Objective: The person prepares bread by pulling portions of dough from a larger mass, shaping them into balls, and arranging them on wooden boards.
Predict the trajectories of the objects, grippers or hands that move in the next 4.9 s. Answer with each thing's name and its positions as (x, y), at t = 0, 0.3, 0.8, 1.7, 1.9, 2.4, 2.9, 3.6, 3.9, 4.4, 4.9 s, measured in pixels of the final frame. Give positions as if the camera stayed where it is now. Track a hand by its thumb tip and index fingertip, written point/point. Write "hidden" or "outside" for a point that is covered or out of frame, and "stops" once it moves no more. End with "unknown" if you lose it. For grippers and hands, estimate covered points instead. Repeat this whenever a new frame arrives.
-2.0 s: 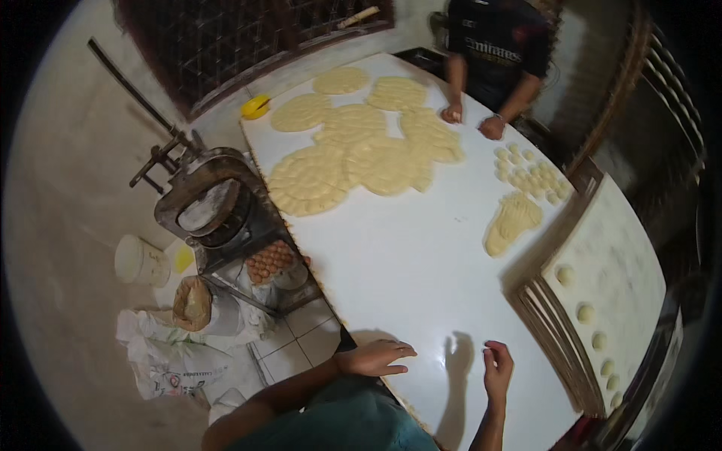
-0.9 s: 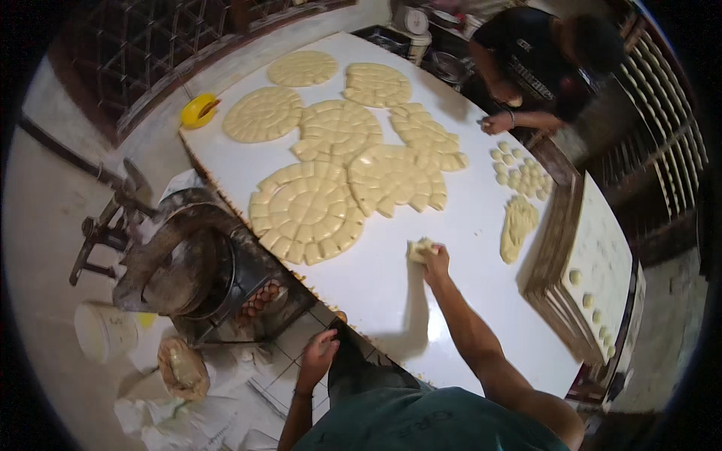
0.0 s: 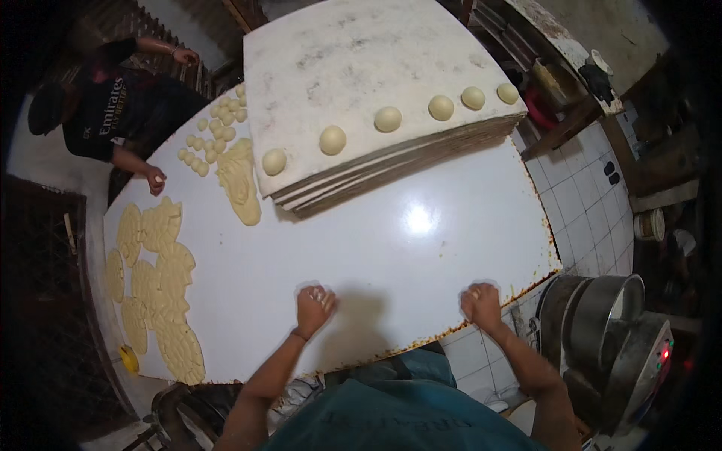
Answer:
dough portion: (474, 297) hidden hidden hidden hidden (458, 283) (419, 74) stops
dough portion: (319, 298) hidden hidden hidden hidden (285, 291) (297, 311) (371, 78) stops
left hand: (334, 296)/(332, 293) (334, 294)/(334, 295) (341, 282)/(338, 283) (285, 286)/(285, 288) (305, 311)/(304, 312) (288, 285)/(289, 286) (300, 305)/(294, 303) (382, 95)/(367, 70) (329, 295)/(324, 275) (249, 394)/(244, 387) (247, 412)/(245, 406)
right hand: (464, 302)/(463, 297) (461, 297)/(462, 292) (456, 261)/(458, 261) (459, 284)/(460, 283) (434, 314)/(433, 313) (464, 275)/(457, 270) (424, 81)/(423, 62) (525, 240)/(523, 235) (430, 234)/(426, 231) (213, 280)/(219, 272) (207, 236)/(215, 218)

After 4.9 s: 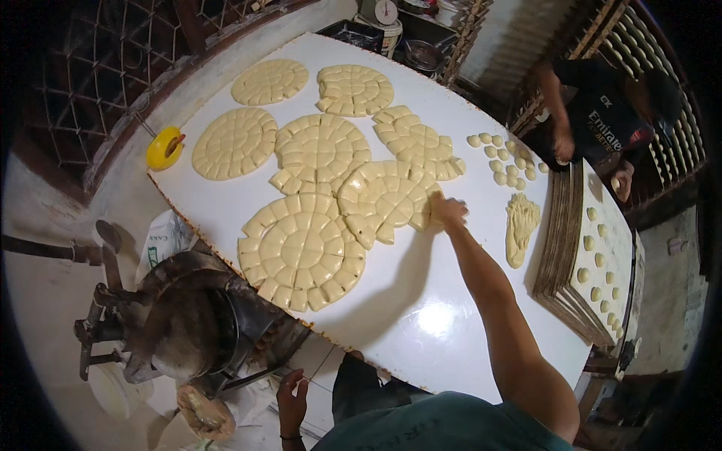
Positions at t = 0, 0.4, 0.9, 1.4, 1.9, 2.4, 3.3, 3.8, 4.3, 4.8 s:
dough portion: (435, 205) (451, 296) (524, 399) hidden hidden hidden hidden (611, 349) (622, 309) (622, 309)
dough portion: (421, 220) (440, 308) (487, 362) (476, 360) hidden hidden hidden (445, 325) (620, 300) (619, 302)
left hand: (305, 381)/(301, 371) (410, 338)/(402, 322) (496, 355)/(499, 339) (478, 354)/(478, 354) (487, 316)/(486, 318) (470, 335)/(469, 335) (468, 329)/(466, 330) (453, 321)/(450, 314) (618, 307)/(625, 296) (621, 296)/(627, 283)
right hand: (431, 200)/(448, 199) (460, 285)/(451, 287) (537, 406)/(542, 404) (521, 395)/(525, 393) (537, 386)/(538, 386) (522, 393)/(523, 394) (515, 388)/(518, 387) (611, 351)/(613, 344) (623, 325)/(630, 319) (572, 390)/(570, 387)

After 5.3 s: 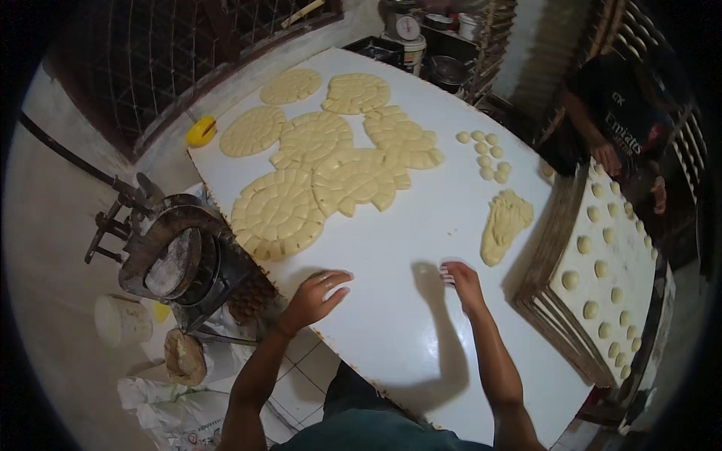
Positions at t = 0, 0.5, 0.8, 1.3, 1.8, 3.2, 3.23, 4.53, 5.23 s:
dough portion: (384, 200) (390, 197) (501, 349) hidden hidden hidden hidden (637, 285) (637, 285)
dough portion: hidden (388, 215) (462, 349) (439, 371) hidden hidden hidden (644, 268) (635, 271)
left hand: (348, 294)/(350, 281) (307, 308)/(308, 298) (446, 365)/(448, 345) (429, 371)/(432, 364) (475, 344)/(474, 343) (448, 342)/(446, 341) (443, 350)/(440, 349) (629, 270)/(633, 257) (406, 354)/(414, 331)
right hand: (450, 267)/(444, 268) (399, 209)/(405, 213) (492, 358)/(497, 359) (469, 431)/(475, 430) (512, 418)/(515, 419) (490, 416)/(491, 417) (481, 416)/(482, 417) (655, 348)/(659, 337) (439, 345)/(435, 337)

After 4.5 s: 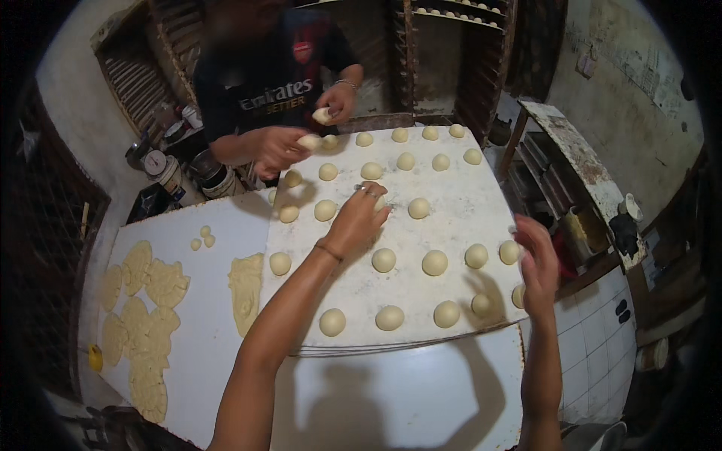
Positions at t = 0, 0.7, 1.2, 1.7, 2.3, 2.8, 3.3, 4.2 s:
dough portion: (380, 203) (226, 301) hidden hidden hidden hidden hidden hidden
dough portion: hidden hidden (190, 326) (258, 404) hidden hidden hidden hidden
dough portion: hidden hidden (194, 338) (254, 417) hidden hidden hidden hidden
left hand: (388, 213)/(385, 193) (220, 442)/(218, 425) outside/(179, 447) (249, 410)/(246, 401) (308, 435)/(307, 428) (313, 388)/(311, 388) (300, 413)/(299, 413) (295, 416)/(295, 416)
right hand: (522, 251)/(520, 226) (263, 421)/(260, 416) (180, 323)/(193, 320) (253, 404)/(257, 397) (426, 447)/(433, 441) (456, 412)/(456, 411) (432, 437)/(433, 436) (407, 440)/(408, 440)

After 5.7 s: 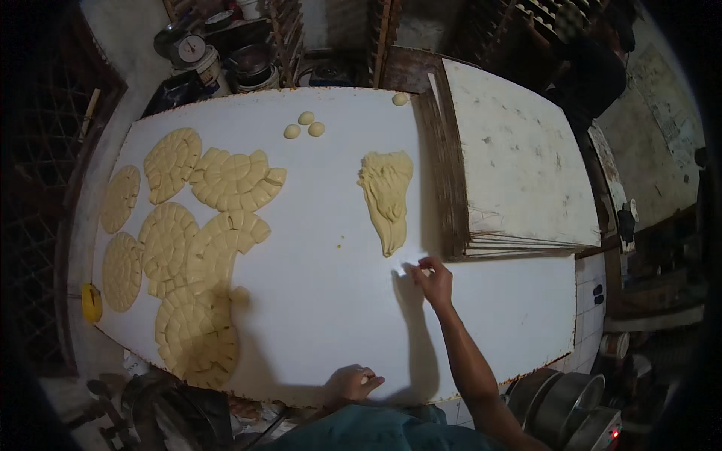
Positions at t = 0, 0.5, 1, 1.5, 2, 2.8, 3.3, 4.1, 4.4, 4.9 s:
dough portion: (365, 379) (371, 353) (383, 372) (354, 360) (403, 344) hidden hidden (425, 294) (452, 264) (495, 210)
left hand: (381, 377)/(373, 379) (384, 350)/(382, 351) (388, 362)/(378, 370) (354, 348)/(353, 353) (415, 347)/(406, 347) (415, 330)/(412, 332) (393, 326)/(388, 327) (423, 291)/(418, 280) (487, 221)/(484, 197) (361, 386)/(352, 374)
right hand: (413, 268)/(420, 268) (448, 318)/(446, 318) (414, 269)/(419, 259) (418, 276)/(419, 277) (498, 355)/(500, 357) (499, 336)/(500, 335) (511, 348)/(513, 347) (521, 225)/(528, 203) (558, 249)/(559, 234) (349, 321)/(348, 320)

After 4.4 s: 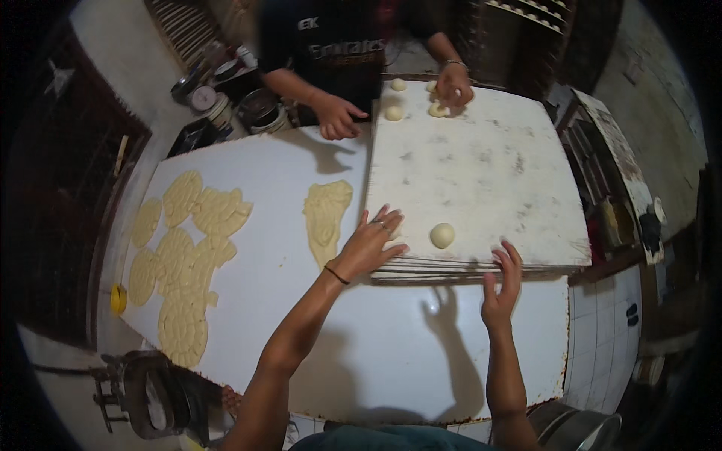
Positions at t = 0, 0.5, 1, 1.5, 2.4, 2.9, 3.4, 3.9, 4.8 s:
dough portion: (355, 282) (397, 228) stops
dough portion: (212, 298) (212, 298) (237, 315) (462, 399) hidden hidden hidden hidden hidden
dough portion: hidden hidden (208, 301) (326, 349) (349, 360) hidden hidden hidden hidden
left hand: (399, 240)/(398, 216) (286, 384)/(283, 372) (224, 309)/(215, 298) (335, 352)/(329, 346) (362, 359)/(360, 357) (332, 327)/(330, 329) (355, 368)/(355, 364) (319, 335)/(318, 332) (320, 361)/(319, 359)
right hand: (488, 271)/(494, 253) (287, 326)/(291, 327) (245, 320)/(249, 307) (468, 396)/(475, 394) (457, 384)/(458, 382) (476, 368)/(476, 367) (443, 385)/(444, 385) (474, 382)/(472, 384) (437, 394)/(438, 392)

